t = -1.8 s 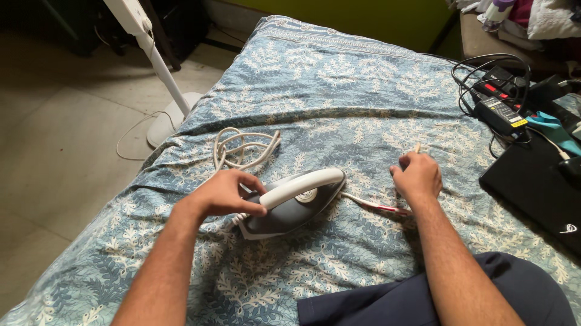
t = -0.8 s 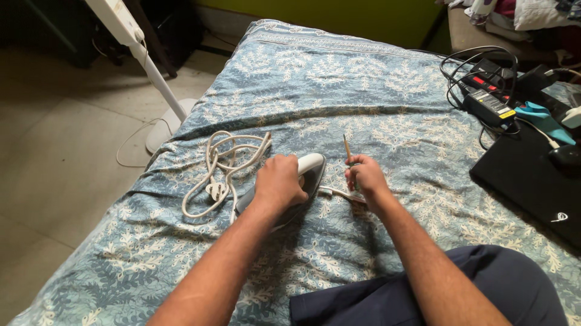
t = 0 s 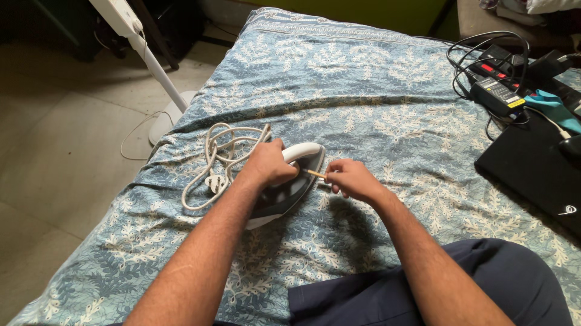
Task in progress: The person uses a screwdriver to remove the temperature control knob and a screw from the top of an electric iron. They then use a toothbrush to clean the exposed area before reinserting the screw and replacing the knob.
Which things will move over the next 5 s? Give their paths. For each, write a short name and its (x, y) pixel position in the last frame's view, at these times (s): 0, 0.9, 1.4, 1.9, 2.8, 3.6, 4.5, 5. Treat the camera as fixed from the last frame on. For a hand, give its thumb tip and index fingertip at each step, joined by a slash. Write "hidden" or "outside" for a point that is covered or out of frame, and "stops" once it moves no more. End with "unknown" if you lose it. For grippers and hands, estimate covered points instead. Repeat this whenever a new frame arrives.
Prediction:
grey and white electric iron: (286, 184) (265, 177) (275, 210) (245, 208) (252, 206) (258, 209) (267, 209) (281, 186)
green-handled screwdriver: (325, 177) (318, 173) (331, 186) (267, 175) (251, 178) (272, 186) (257, 208) (294, 178)
round white temperature knob: (295, 168) (295, 168) (295, 168) (295, 168) (295, 168) (240, 183) (253, 170) hidden
left hand: (292, 169)/(282, 153) (247, 155)/(241, 155) (263, 178)/(254, 184) (226, 178)/(227, 188) (232, 158)/(248, 173) (236, 155)/(246, 175) (254, 185)/(248, 173) (237, 148)/(242, 146)
right hand: (320, 176)/(320, 181) (318, 176)/(316, 175) (336, 190)/(331, 181) (270, 178)/(267, 173) (257, 183)/(248, 181) (290, 198)/(269, 184) (249, 217)/(279, 213) (305, 190)/(297, 183)

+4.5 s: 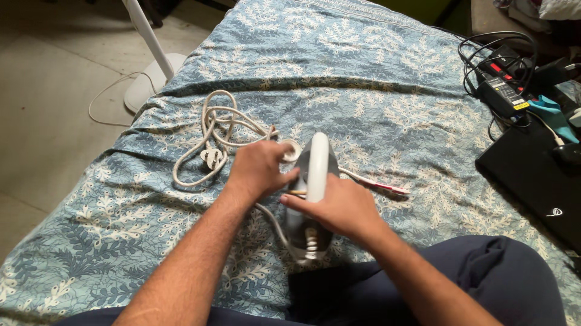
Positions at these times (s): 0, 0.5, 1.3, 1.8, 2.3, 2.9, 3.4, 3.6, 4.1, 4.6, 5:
grey and white electric iron: (312, 195) (330, 171) (314, 182) (316, 182) (318, 178) (325, 182) (325, 182) (325, 184) (326, 186) stops
green-handled screwdriver: (301, 193) (347, 164) (401, 127) (348, 157) (350, 151) (350, 155) (347, 155) (348, 154) (347, 156) (337, 162) (343, 159)
left hand: (295, 167)/(287, 153) (285, 123)/(281, 121) (280, 137)/(284, 123) (281, 137)/(287, 124) (286, 135)/(280, 120) (294, 146)/(295, 121) (295, 149)/(295, 120) (310, 156)/(293, 119) (321, 201)/(291, 120) (316, 209)/(293, 124) (319, 208)/(295, 124)
right hand: (297, 202)/(322, 199) (363, 177)/(347, 168) (408, 128)/(402, 132) (354, 164)/(354, 151) (358, 155)/(357, 147) (355, 159)/(357, 150) (355, 159)/(354, 151) (355, 157)/(354, 149) (353, 157)/(351, 151) (340, 161)/(355, 169) (349, 162)/(345, 156)

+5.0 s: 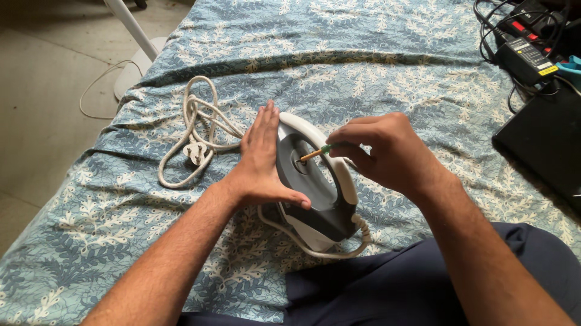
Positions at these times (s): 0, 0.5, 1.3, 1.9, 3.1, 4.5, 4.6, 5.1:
green-handled screwdriver: (325, 149) (331, 150) (331, 150) (313, 149) (327, 144) (311, 148) (309, 153) (314, 149)
right hand: (333, 152)/(327, 145) (334, 149)/(348, 155) (335, 148)/(333, 149) (327, 150)/(315, 140) (336, 153)/(347, 145) (320, 154)/(326, 147) (326, 152)/(316, 138) (324, 152)/(339, 156)

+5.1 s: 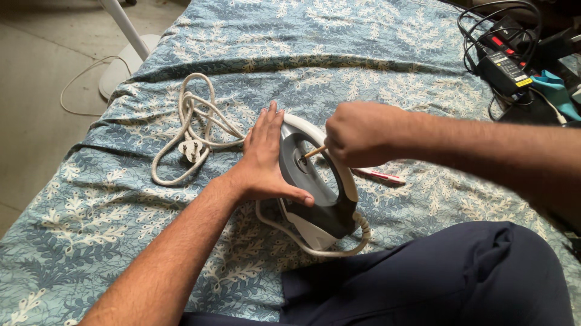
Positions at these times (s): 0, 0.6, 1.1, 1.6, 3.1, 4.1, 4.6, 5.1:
right hand: (333, 151)/(346, 155) (325, 149)/(345, 146) (330, 152)/(334, 137) (326, 147)/(332, 134) (333, 147)/(346, 145) (332, 151)/(353, 143) (329, 147)/(347, 140) (320, 137)/(335, 134)

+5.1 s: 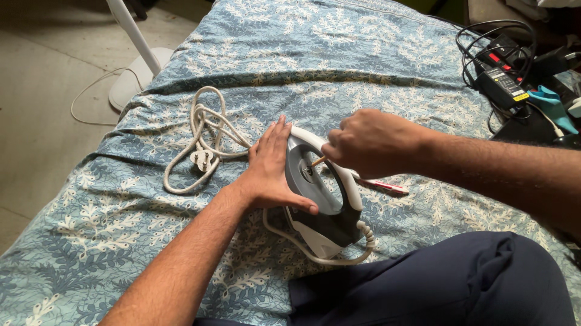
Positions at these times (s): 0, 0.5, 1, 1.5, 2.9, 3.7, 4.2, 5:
grey and white electric iron: (320, 192) (317, 192) (313, 195) (314, 199) (310, 197) (312, 197) (290, 199) (315, 190)
green-handled screwdriver: (324, 158) (321, 159) (349, 151) (369, 147) (341, 160) (356, 151) (350, 155) (408, 156)
left hand: (313, 211)/(287, 124) (300, 172)/(302, 147) (301, 175)/(301, 169) (313, 147)/(316, 140) (299, 161)/(300, 123) (298, 158)/(295, 124) (280, 147)/(286, 131) (315, 186)/(315, 158)
right hand: (331, 151)/(345, 149) (332, 151)/(339, 145) (350, 155)/(357, 158) (355, 152)/(349, 150) (315, 174)/(324, 163) (351, 159)/(353, 152) (350, 163)/(350, 154) (411, 154)/(411, 149)

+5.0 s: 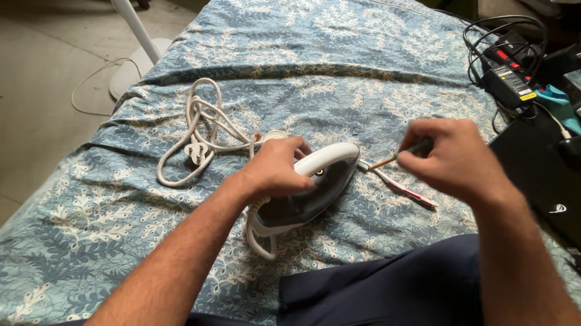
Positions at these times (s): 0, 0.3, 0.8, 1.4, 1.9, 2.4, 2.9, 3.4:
grey and white electric iron: (304, 188) (292, 183) (293, 186) (295, 178) (300, 166) (296, 168) (305, 165) (314, 160)
green-handled screwdriver: (399, 157) (413, 143) (379, 137) (378, 107) (439, 98) (342, 113) (363, 103) (413, 76)
round white temperature knob: (275, 137) (275, 137) (275, 137) (275, 137) (275, 137) (275, 137) (280, 135) (344, 105)
red and white toothbrush: (398, 187) (398, 187) (407, 194) (461, 196) (461, 196) (461, 196) (461, 196) hidden
left hand: (306, 184)/(308, 155) (293, 172)/(300, 154) (296, 184)/(300, 165) (297, 178)/(300, 152) (303, 166)/(302, 141) (254, 161)/(237, 138) (251, 138)/(274, 122) (324, 95)/(329, 100)
right hand: (403, 154)/(403, 149) (418, 141)/(420, 147) (367, 172)/(377, 152) (356, 132)/(368, 123) (408, 119)/(424, 114) (328, 154)/(338, 118) (342, 153)/(357, 122) (386, 115)/(400, 104)

